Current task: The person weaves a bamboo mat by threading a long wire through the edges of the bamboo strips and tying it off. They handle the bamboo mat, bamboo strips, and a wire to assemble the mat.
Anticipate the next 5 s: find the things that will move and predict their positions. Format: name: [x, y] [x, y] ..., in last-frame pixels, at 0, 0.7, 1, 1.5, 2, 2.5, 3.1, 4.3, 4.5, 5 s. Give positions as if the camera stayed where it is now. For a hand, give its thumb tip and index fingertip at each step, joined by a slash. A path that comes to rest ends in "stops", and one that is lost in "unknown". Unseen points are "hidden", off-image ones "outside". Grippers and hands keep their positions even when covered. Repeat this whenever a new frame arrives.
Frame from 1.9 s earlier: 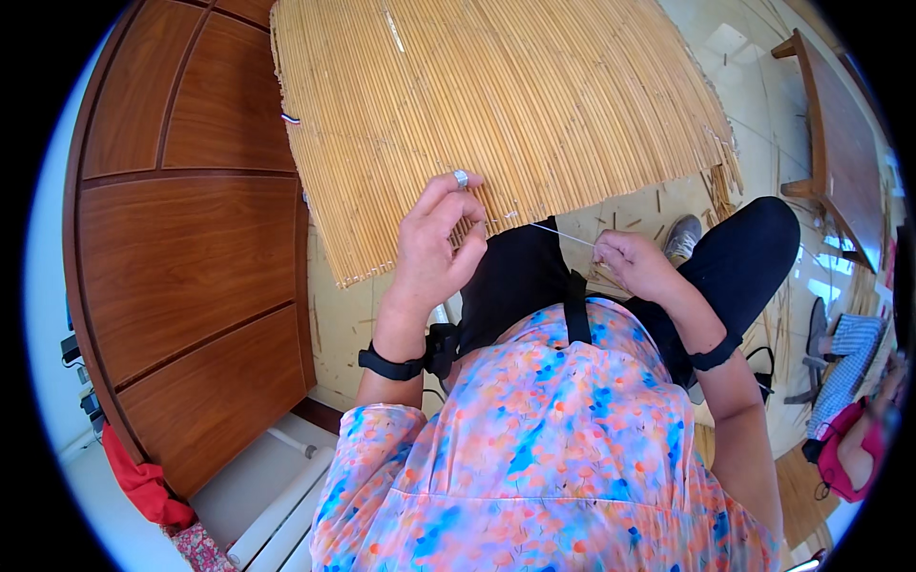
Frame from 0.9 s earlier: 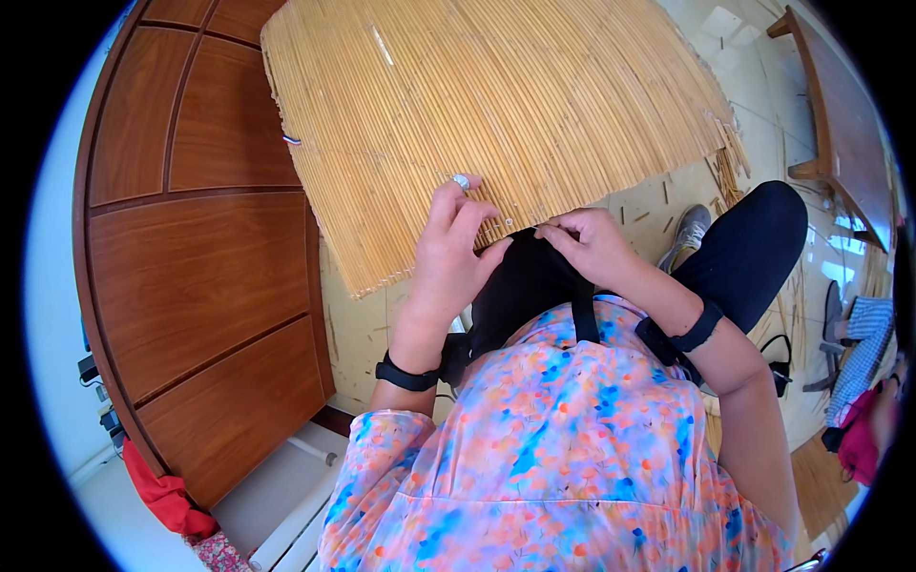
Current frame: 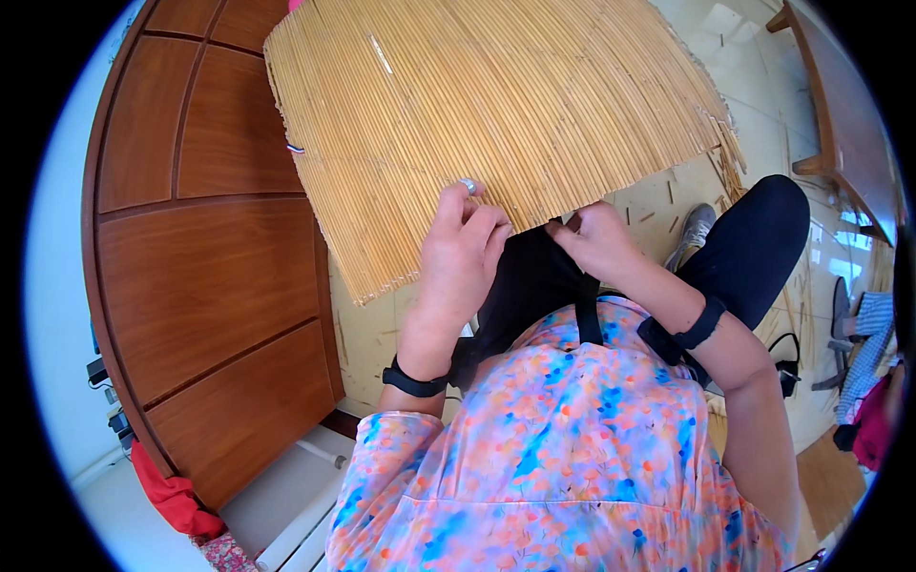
large woven bamboo mat: [484, 109] [482, 106] [484, 107] [482, 107] [480, 107] [481, 109] [479, 109] [466, 57] [462, 56] [453, 54]
thin white wire: [545, 225] [512, 223] [496, 223] [496, 224] [532, 230] [561, 222] hidden hidden hidden [550, 232]
left hand: [503, 232]/[499, 219] [491, 223]/[493, 214] [480, 225]/[481, 211] [481, 228]/[484, 220] [470, 226]/[475, 220] [497, 234]/[491, 216] [484, 231]/[482, 218] [501, 241]/[493, 210] [506, 241]/[497, 208] [514, 236]/[525, 195]
right hand: [553, 228]/[548, 207] [519, 234]/[514, 198] [519, 232]/[512, 201] [519, 229]/[511, 201] [539, 234]/[531, 233] [588, 225]/[586, 211] [524, 235]/[508, 217] [530, 232]/[529, 243] [535, 231]/[532, 241] [564, 238]/[559, 233]

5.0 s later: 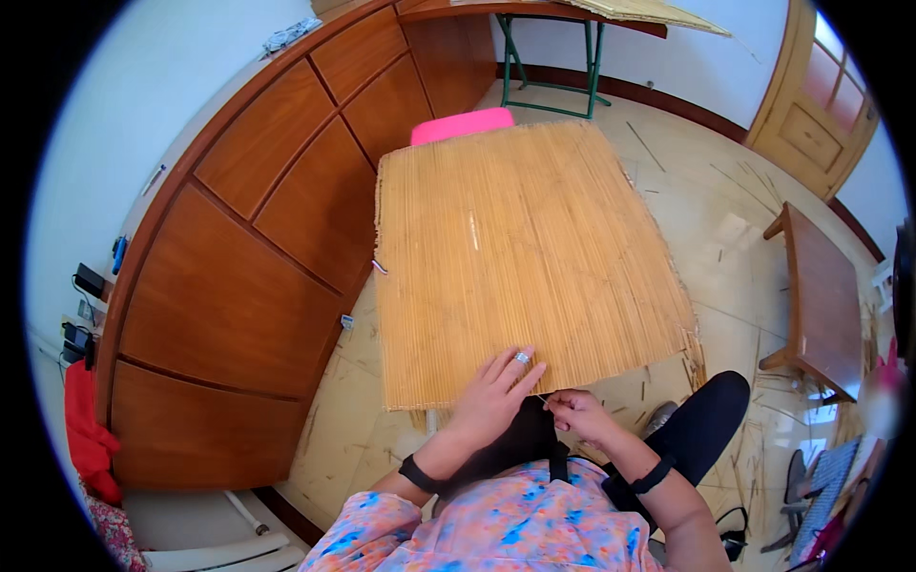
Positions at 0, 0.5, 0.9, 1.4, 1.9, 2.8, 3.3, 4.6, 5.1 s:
large woven bamboo mat: [525, 250] [532, 255] [519, 250] [506, 251] [506, 252] [505, 260] [505, 260] [515, 256] [519, 259]
left hand: [520, 395]/[539, 367] [521, 397]/[538, 367] [500, 406]/[505, 371] [400, 370]/[413, 359] [407, 375]/[414, 359] [409, 371]/[419, 355] [420, 383]/[425, 363] [388, 219]/[399, 223] [386, 208]/[396, 211]
right hand: [552, 408]/[549, 404] [579, 378]/[574, 360] [579, 359]/[573, 364] [588, 353]/[585, 348] [587, 361]/[577, 349] [593, 360]/[577, 350] [604, 364]/[590, 347] [633, 375]/[626, 350] [632, 378]/[628, 351]

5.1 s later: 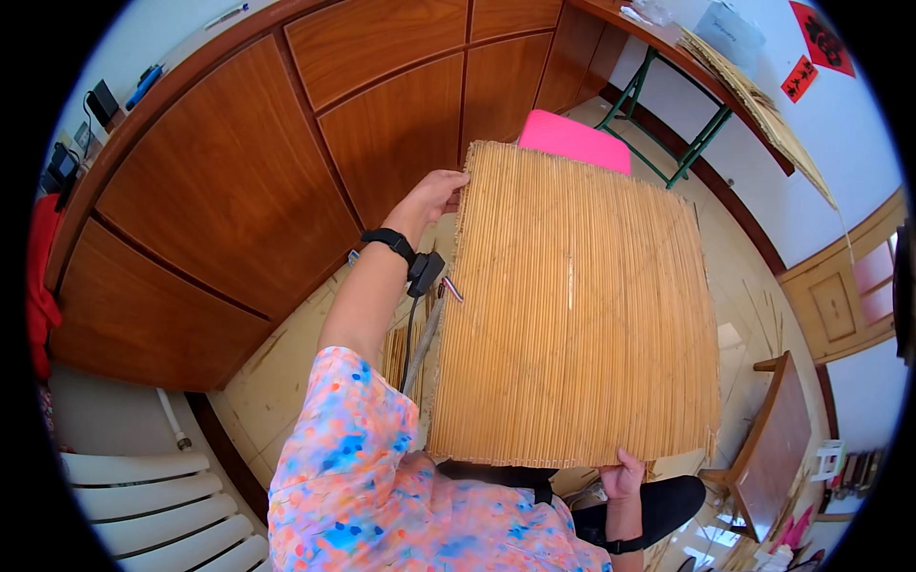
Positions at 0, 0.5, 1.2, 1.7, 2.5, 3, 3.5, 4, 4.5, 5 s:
left hand: [468, 175]/[476, 184] [467, 167]/[474, 177] [458, 215]/[465, 225] [453, 226]/[459, 241] [446, 254]/[452, 272] [455, 258]/[460, 270] [442, 239]/[458, 254] [459, 242]/[469, 251] [459, 215]/[470, 218] [401, 296]/[411, 297]
right hand: [620, 451]/[623, 424] [618, 452]/[619, 426] [619, 449]/[621, 422] [620, 446]/[621, 421] [622, 443]/[620, 420] [623, 442]/[619, 420] [623, 441]/[619, 419] [622, 444]/[618, 419] [611, 444]/[607, 421] [587, 439]/[587, 419]

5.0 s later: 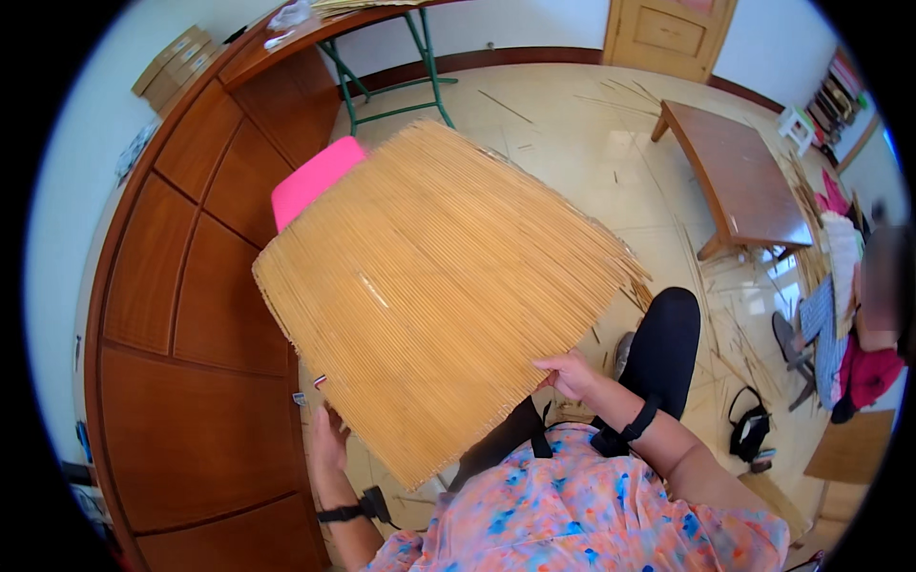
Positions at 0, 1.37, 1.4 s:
left hand: [317, 403]/[330, 393] [332, 448]/[341, 434] [331, 447]/[340, 433]
right hand: [532, 360]/[520, 344] [562, 309]/[546, 292] [560, 310]/[544, 293]

